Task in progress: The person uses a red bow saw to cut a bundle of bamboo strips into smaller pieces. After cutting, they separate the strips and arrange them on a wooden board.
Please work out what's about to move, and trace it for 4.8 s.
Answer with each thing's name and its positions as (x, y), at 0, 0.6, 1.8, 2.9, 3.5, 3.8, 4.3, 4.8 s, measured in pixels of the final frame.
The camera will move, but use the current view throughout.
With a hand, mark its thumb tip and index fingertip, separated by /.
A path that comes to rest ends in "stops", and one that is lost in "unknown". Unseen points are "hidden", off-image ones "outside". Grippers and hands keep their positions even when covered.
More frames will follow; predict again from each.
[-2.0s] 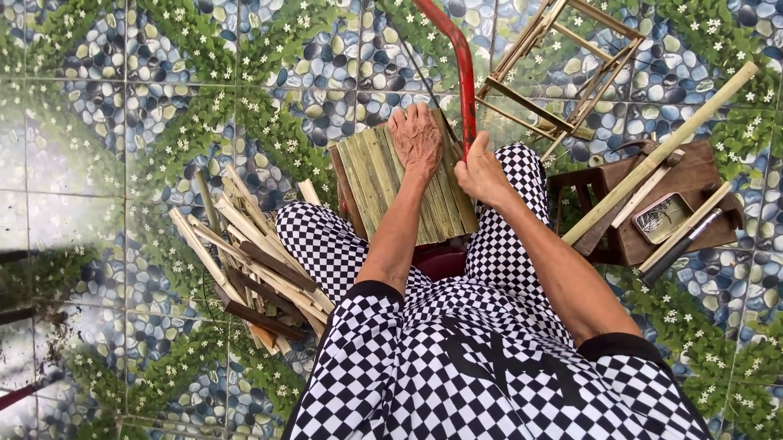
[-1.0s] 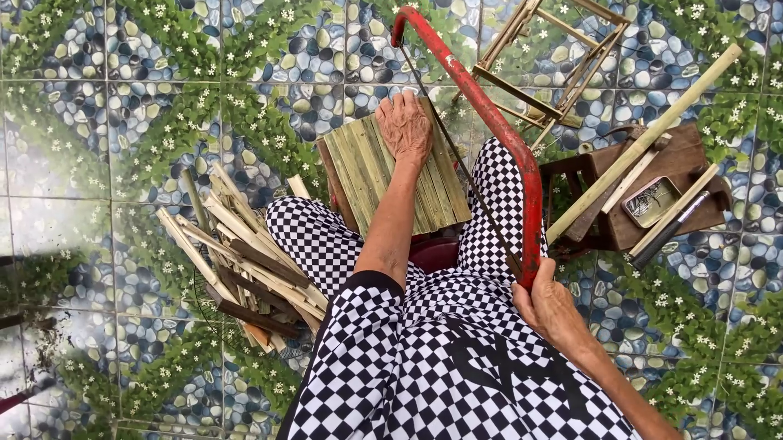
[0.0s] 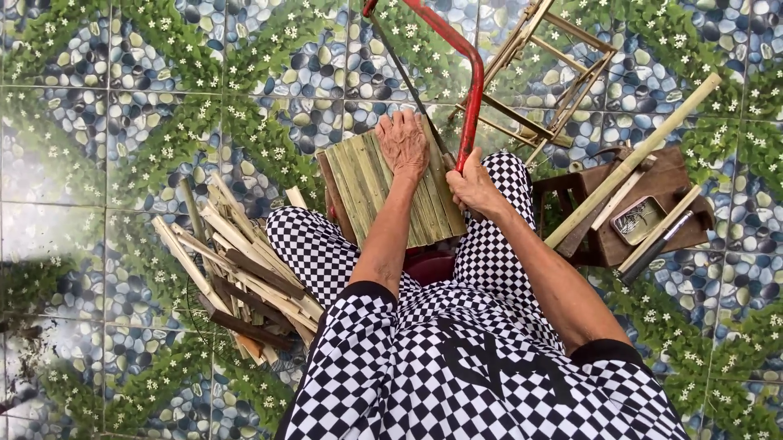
red bow saw: (458, 43) (460, 85) (433, 50) (494, 143) (493, 142) (493, 140) (441, 48) (445, 38)
right hand: (450, 176)/(463, 160) (477, 228)/(481, 213) (449, 187)/(458, 172) (506, 309)/(521, 290) (507, 306)/(524, 289) (523, 303)/(528, 294) (451, 188)/(462, 173) (453, 178)/(464, 167)

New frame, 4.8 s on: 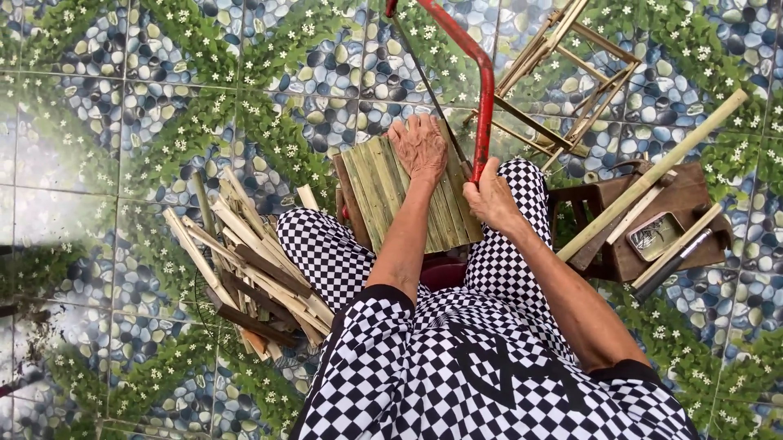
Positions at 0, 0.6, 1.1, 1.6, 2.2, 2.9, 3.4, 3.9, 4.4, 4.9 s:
red bow saw: (469, 45) (485, 54) (529, 126) (521, 156) (507, 154) (519, 152) (535, 146) (532, 133) (514, 143) (490, 100)
right hand: (468, 186)/(480, 175) (491, 194)/(500, 176) (545, 299)/(548, 299) (544, 326)/(549, 315) (547, 290)/(534, 306) (531, 322)/(541, 312) (552, 316)/(557, 299) (536, 301)/(544, 289) (525, 303)/(534, 294) (493, 247)/(501, 230)

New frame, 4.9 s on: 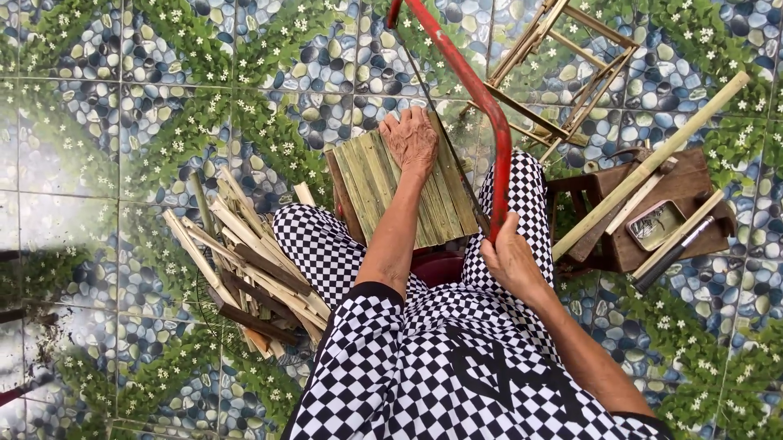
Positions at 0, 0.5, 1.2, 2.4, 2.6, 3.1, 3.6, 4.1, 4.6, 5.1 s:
red bow saw: (480, 94) (484, 114) (461, 53) (465, 78) (452, 39) (496, 109) (515, 147) (488, 106) (494, 133) (447, 45)
right hand: (486, 243)/(494, 226) (483, 272)/(496, 254) (463, 202)/(476, 188) (470, 222)/(482, 204) (458, 187)/(472, 169) (499, 269)/(509, 254) (525, 319)/(542, 302) (497, 260)/(510, 245) (503, 297)/(516, 281) (459, 185)/(475, 166)

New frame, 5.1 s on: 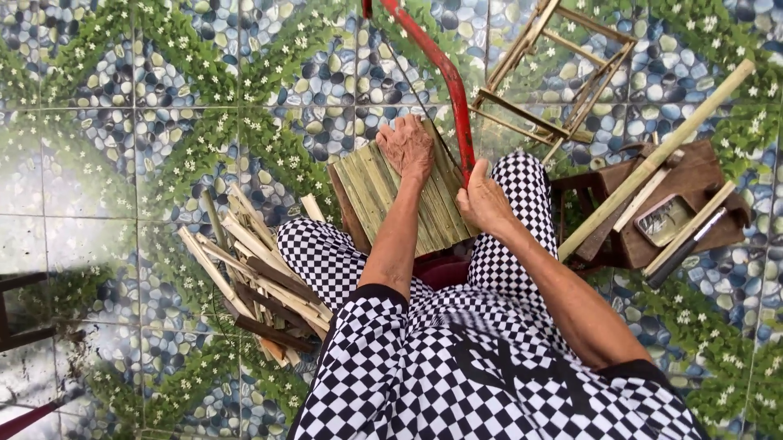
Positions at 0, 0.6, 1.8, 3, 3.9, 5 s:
red bow saw: (440, 59) (479, 120) (448, 54) (501, 153) (440, 53) (499, 151)
right hand: (458, 195)/(474, 175) (496, 269)/(506, 252) (457, 193)/(474, 171) (551, 290)/(535, 323) (455, 196)/(470, 178) (534, 317)/(546, 295)

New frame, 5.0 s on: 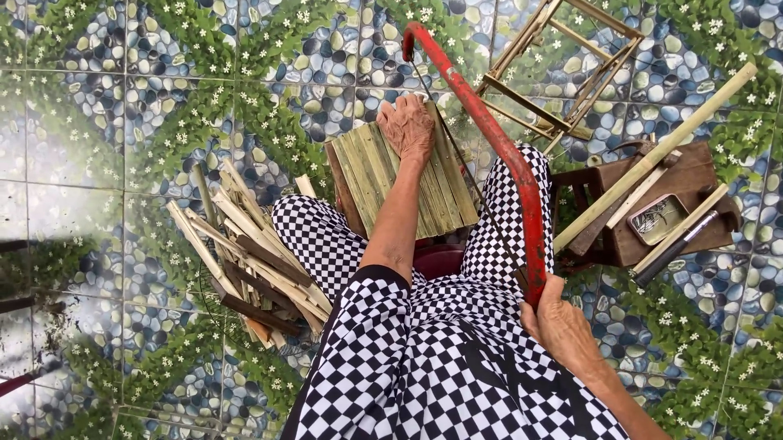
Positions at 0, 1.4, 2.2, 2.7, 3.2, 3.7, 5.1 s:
red bow saw: (499, 139) (472, 89) (502, 134) (437, 32) (472, 85) (499, 133) (509, 134)
right hand: (526, 305)/(538, 283) (498, 244)/(506, 226) (528, 298)/(538, 284) (455, 176)/(467, 159) (496, 240)/(505, 225) (526, 297)/(532, 293) (531, 294)/(540, 287)

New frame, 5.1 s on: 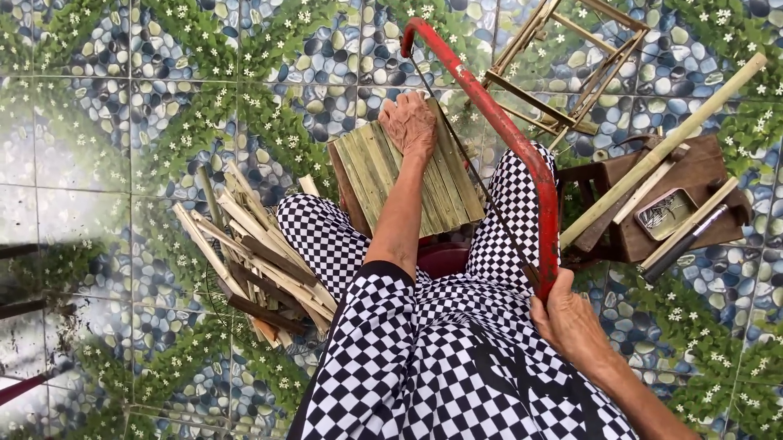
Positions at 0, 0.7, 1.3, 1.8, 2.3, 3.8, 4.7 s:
red bow saw: (511, 133) (434, 18) (491, 114) (481, 91) (505, 3) (715, 154) (651, 103)
left hand: (412, 107)/(417, 110) (416, 94)/(412, 108) (419, 93)/(414, 106) (421, 94)/(416, 108) (419, 96)/(413, 109) (377, 159)/(365, 147) (368, 173)/(345, 159)
right hand: (535, 294)/(545, 286) (454, 166)/(470, 148) (523, 278)/(529, 263) (500, 248)/(514, 227) (465, 156)/(491, 131) (587, 271)/(600, 274) (574, 252)/(594, 251)

